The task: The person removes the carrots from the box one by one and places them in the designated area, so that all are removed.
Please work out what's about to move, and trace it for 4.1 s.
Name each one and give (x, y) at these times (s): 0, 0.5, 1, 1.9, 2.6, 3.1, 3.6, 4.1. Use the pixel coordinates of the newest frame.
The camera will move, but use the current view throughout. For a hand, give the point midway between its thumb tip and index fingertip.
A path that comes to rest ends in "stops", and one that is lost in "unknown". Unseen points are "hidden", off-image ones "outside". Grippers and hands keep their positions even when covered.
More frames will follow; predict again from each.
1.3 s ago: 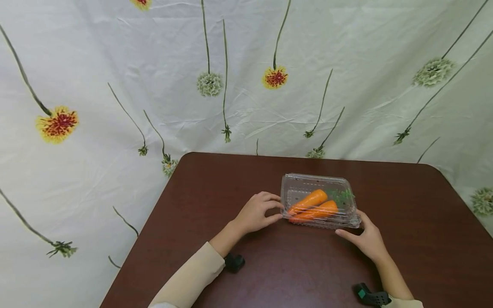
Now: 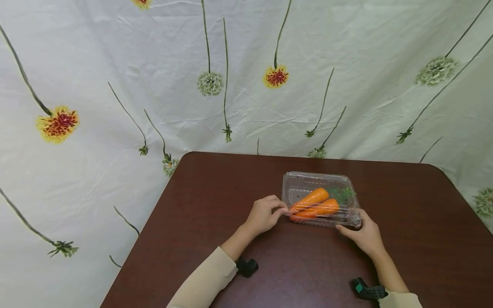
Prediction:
clear plastic clamshell box: (320, 200) (322, 199) (321, 198) (319, 192) (317, 186) (317, 186) (316, 187) (317, 191)
left hand: (278, 210) (282, 210) (278, 201) (279, 155) (276, 156) (275, 162) (274, 166) (273, 168)

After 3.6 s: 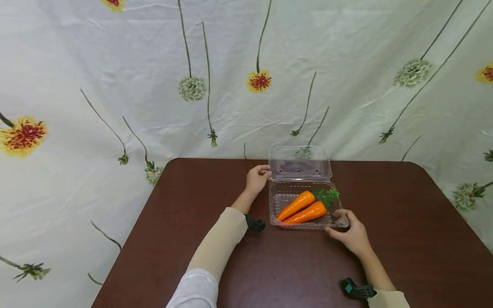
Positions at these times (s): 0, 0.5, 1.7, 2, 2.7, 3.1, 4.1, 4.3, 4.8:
orange carrot with green top: (306, 213) (306, 213) (306, 213) (306, 213) (306, 213) (309, 214) (310, 212) (312, 209) (312, 203)
left hand: (261, 169) (260, 172) (269, 178) (287, 190) (303, 206) (303, 209) (305, 209) (307, 206) (306, 197)

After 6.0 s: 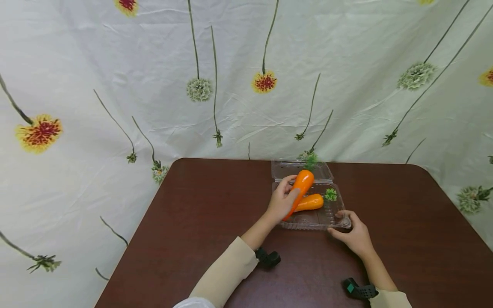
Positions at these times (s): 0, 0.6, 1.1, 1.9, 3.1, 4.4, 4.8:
orange carrot with green top: (298, 191) (280, 190) (266, 192) (257, 200) (257, 206) stops
left hand: (289, 181) (269, 181) (254, 182) (246, 190) (244, 199) (257, 185) (273, 188)

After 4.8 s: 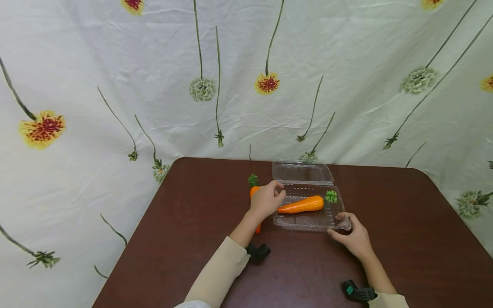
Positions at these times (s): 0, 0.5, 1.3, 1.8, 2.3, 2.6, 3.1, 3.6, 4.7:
orange carrot with green top: (303, 205) (303, 205) (303, 205) (305, 205) (306, 206) (306, 206) (308, 204) (310, 200) (299, 192)
left hand: (274, 189) (290, 194) (295, 197) (296, 200) (297, 204) (298, 205) (302, 202) (304, 195) (293, 183)

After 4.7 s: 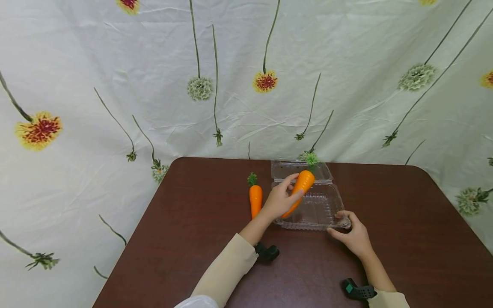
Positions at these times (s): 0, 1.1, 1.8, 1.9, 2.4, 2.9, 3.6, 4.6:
orange carrot with green top: (298, 191) (271, 191) (255, 194) (252, 194) (241, 195) (233, 199) (228, 203) hidden
left hand: (292, 182) (262, 181) (245, 184) (242, 184) (231, 185) (223, 188) (219, 194) unknown

